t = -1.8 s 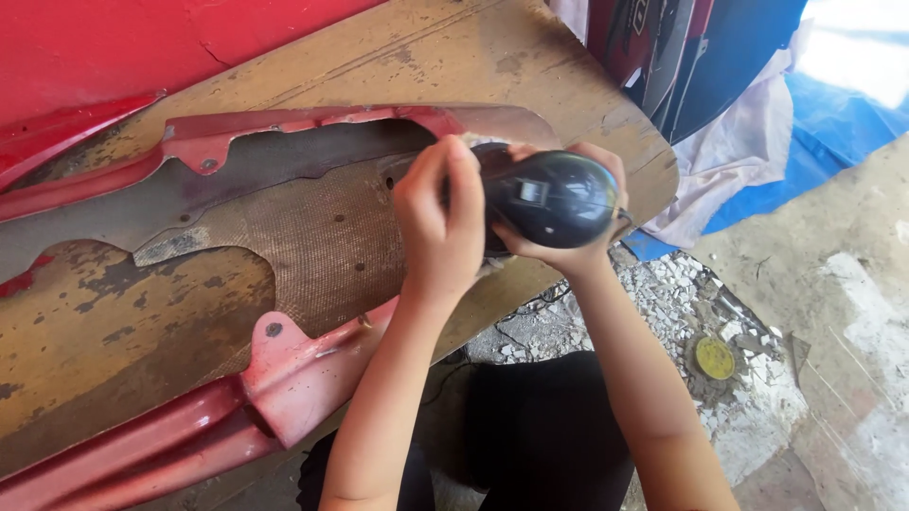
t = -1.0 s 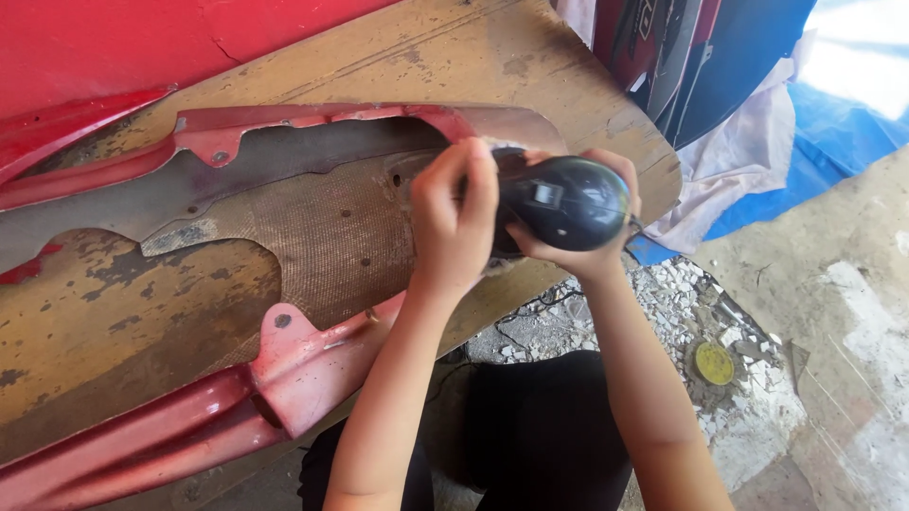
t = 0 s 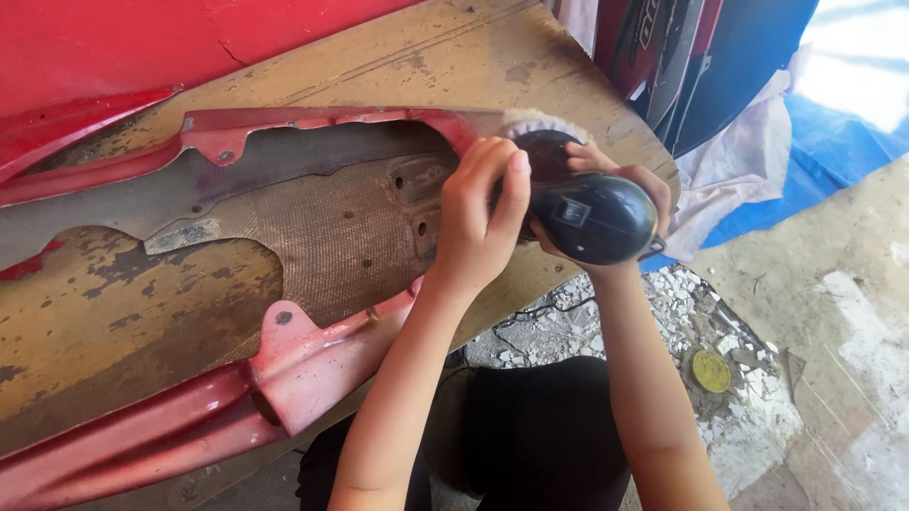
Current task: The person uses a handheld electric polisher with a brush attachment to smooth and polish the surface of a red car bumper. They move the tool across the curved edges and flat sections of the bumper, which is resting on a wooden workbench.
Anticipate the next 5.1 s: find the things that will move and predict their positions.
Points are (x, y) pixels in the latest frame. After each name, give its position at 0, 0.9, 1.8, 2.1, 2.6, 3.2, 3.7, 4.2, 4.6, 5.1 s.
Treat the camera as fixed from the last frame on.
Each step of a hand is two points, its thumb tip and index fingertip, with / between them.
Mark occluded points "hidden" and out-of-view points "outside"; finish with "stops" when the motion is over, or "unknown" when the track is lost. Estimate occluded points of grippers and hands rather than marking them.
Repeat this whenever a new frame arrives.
black electric polisher: (571, 207) (537, 159) (567, 142) (546, 121) (562, 123) (563, 115) (605, 147) (589, 137) (543, 75) (528, 66)
left hand: (521, 156)/(513, 171) (502, 81)/(488, 117) (540, 65)/(530, 119) (519, 40)/(499, 98) (538, 45)/(520, 99) (540, 26)/(524, 81) (597, 59)/(587, 103) (578, 48)/(557, 100) outside/(490, 48) outside/(476, 35)
right hand: (529, 224)/(618, 173) (518, 177)/(587, 114) (553, 166)/(619, 101) (531, 144)/(593, 76) (545, 146)/(607, 90) (544, 135)/(614, 82) (592, 168)/(646, 126) (574, 162)/(640, 105) (522, 86)/(575, 33) (504, 80)/(570, 7)

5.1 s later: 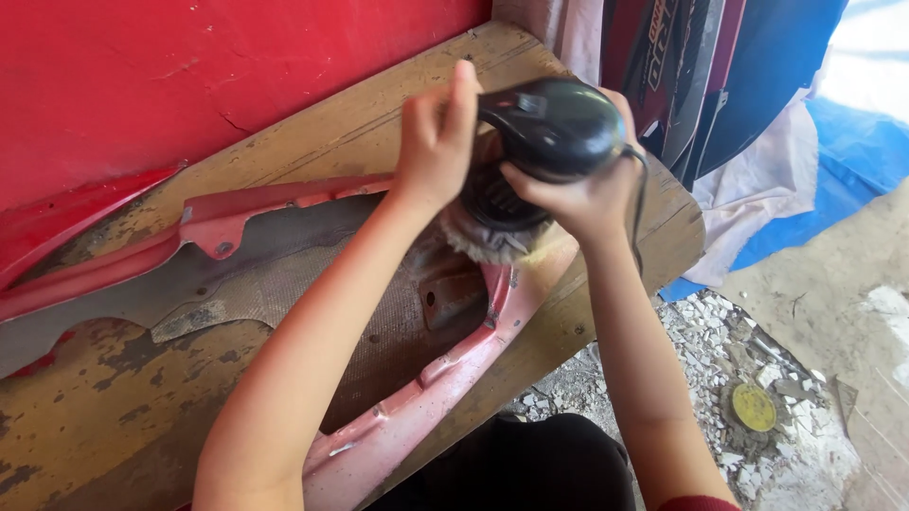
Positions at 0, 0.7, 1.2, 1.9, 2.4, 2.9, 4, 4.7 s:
black electric polisher: (533, 153) (503, 146) (534, 158) (464, 141) (516, 131) (533, 118) (585, 120) (602, 120)
left hand: (467, 71)/(474, 120) (416, 75)/(448, 104) (469, 79)/(481, 121) (371, 79)/(408, 108) (435, 54)/(454, 84) (475, 29)/(475, 81) (551, 27)/(542, 78) (581, 29)/(571, 77)
right hand: (508, 170)/(573, 94) (475, 162)/(529, 92) (512, 177)/(576, 108) (441, 164)/(491, 75) (491, 153)/(544, 77) (518, 127)/(563, 66) (572, 123)/(597, 89) (592, 122)/(615, 92)

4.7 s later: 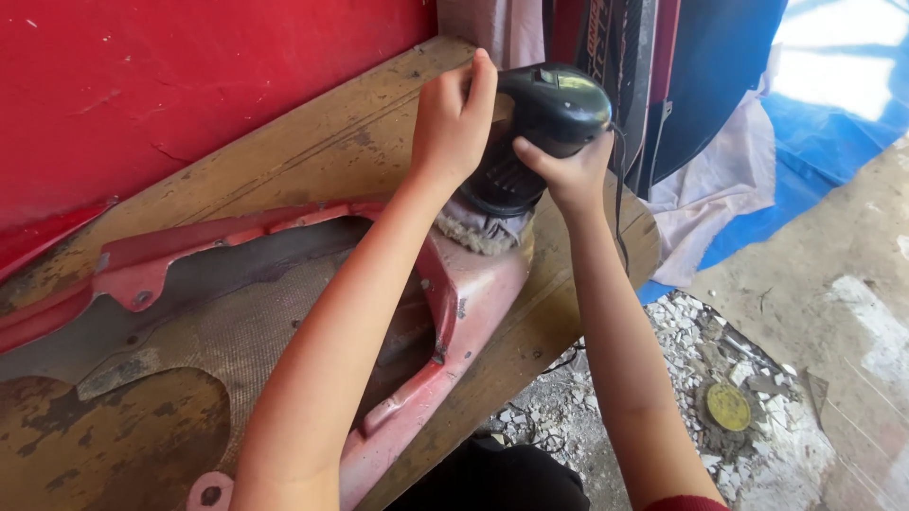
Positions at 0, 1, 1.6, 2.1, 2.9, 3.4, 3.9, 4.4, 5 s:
black electric polisher: (528, 139) (591, 220) (593, 252) (591, 288) (546, 353) (493, 353) (466, 354) (483, 387) (417, 393)
left hand: (490, 50)/(492, 97) (585, 147)/(574, 179) (579, 189)/(562, 216) (570, 246)/(557, 262) (491, 326)/(522, 318) (405, 314)/(422, 322) (375, 336)/(396, 343) (400, 374)/(415, 373) (313, 386)/(339, 399)
right hand: (520, 142)/(541, 107) (576, 224)/(611, 182) (566, 256)/(631, 214) (565, 282)/(638, 238) (523, 350)/(594, 278) (473, 366)/(533, 277) (451, 358)/(503, 278) (467, 391)/(513, 306) (414, 408)/(438, 310)

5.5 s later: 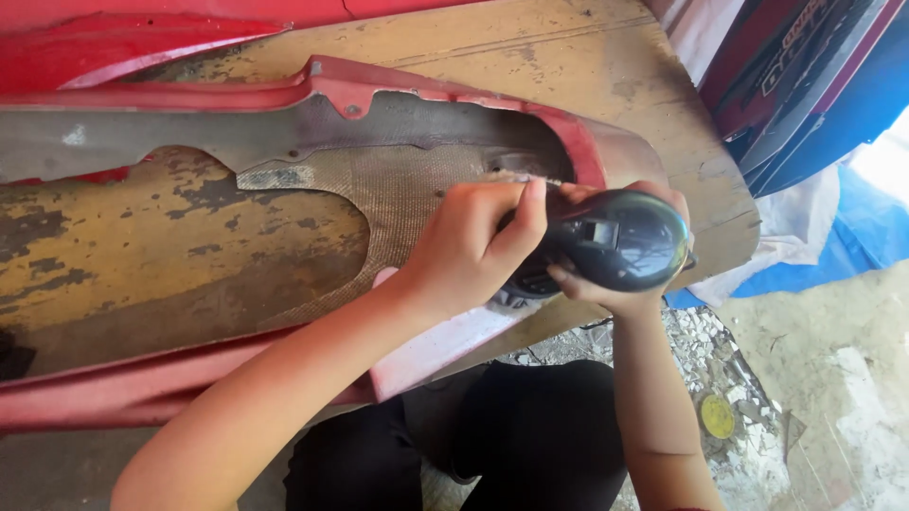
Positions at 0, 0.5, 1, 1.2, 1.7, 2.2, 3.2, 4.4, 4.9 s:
black electric polisher: (594, 246) (608, 276) (616, 286) (597, 284) (591, 270) (604, 227) (525, 198) (526, 155) (517, 131)
left hand: (547, 188)/(534, 223) (575, 234)/(584, 238) (567, 234)/(562, 251) (551, 229)/(552, 247) (540, 216)/(540, 238) (549, 173)/(544, 201) (477, 145)/(469, 186) (484, 91)/(482, 141) (471, 67)/(470, 119)
right hand: (551, 268)/(628, 191) (565, 287)/(643, 217) (562, 300)/(651, 228) (544, 304)/(628, 221) (548, 292)/(629, 209) (567, 252)/(639, 174) (512, 219)/(550, 148) (512, 171)/(549, 111) (499, 147)/(538, 90)

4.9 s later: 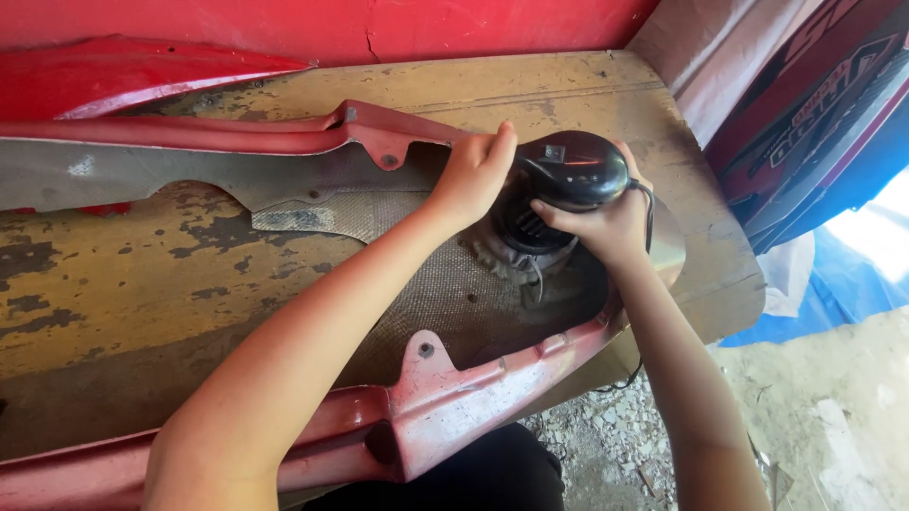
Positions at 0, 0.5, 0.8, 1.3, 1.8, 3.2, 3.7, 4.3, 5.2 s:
black electric polisher: (554, 192) (553, 186) (570, 207) (532, 185) (508, 177) (448, 199) (467, 216) (495, 232) (471, 273)
left hand: (512, 125)/(502, 172) (516, 116)/(502, 165) (535, 135)/(518, 180) (489, 111)/(478, 161) (460, 98)/(450, 145) (396, 131)/(385, 181) (414, 160)/(403, 208) (449, 180)/(437, 229) (421, 237)/(420, 289)
right hand: (538, 208)/(579, 155) (537, 199)/(580, 147) (548, 220)/(591, 166) (517, 200)/(550, 148) (490, 193)/(524, 142) (432, 220)/(470, 156) (453, 243)/(483, 174) (486, 263)/(514, 194) (463, 312)/(474, 233)

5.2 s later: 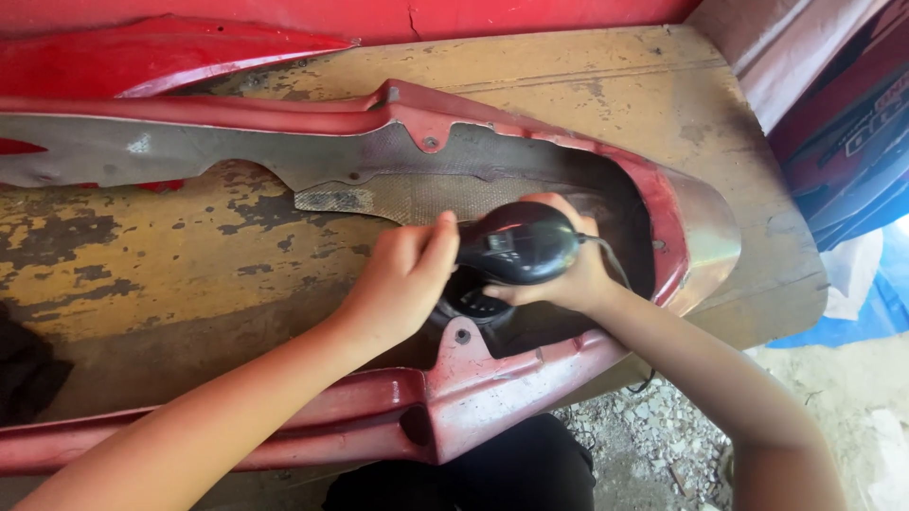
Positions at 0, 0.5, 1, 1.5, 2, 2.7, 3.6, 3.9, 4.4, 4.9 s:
black electric polisher: (503, 258) (534, 260) (575, 243) (589, 241) (598, 245) (720, 285) (791, 389) (767, 382) (771, 393) (763, 417)
left hand: (453, 220)/(450, 272) (478, 227)/(473, 279) (527, 197)/(515, 242) (541, 190)/(521, 232) (554, 196)/(531, 243) (702, 234)/(641, 269) (845, 365)/(791, 356) (819, 347)/(771, 349) (813, 381)/(747, 377) (793, 402)/(729, 399)
right hand: (493, 298)/(508, 217) (524, 301)/(535, 222) (561, 278)/(592, 195) (572, 270)/(610, 194) (582, 277)/(619, 200) (654, 302)/(758, 237) (727, 383)/(828, 335) (706, 371)/(805, 325) (701, 382)/(798, 327) (695, 406)/(786, 348)

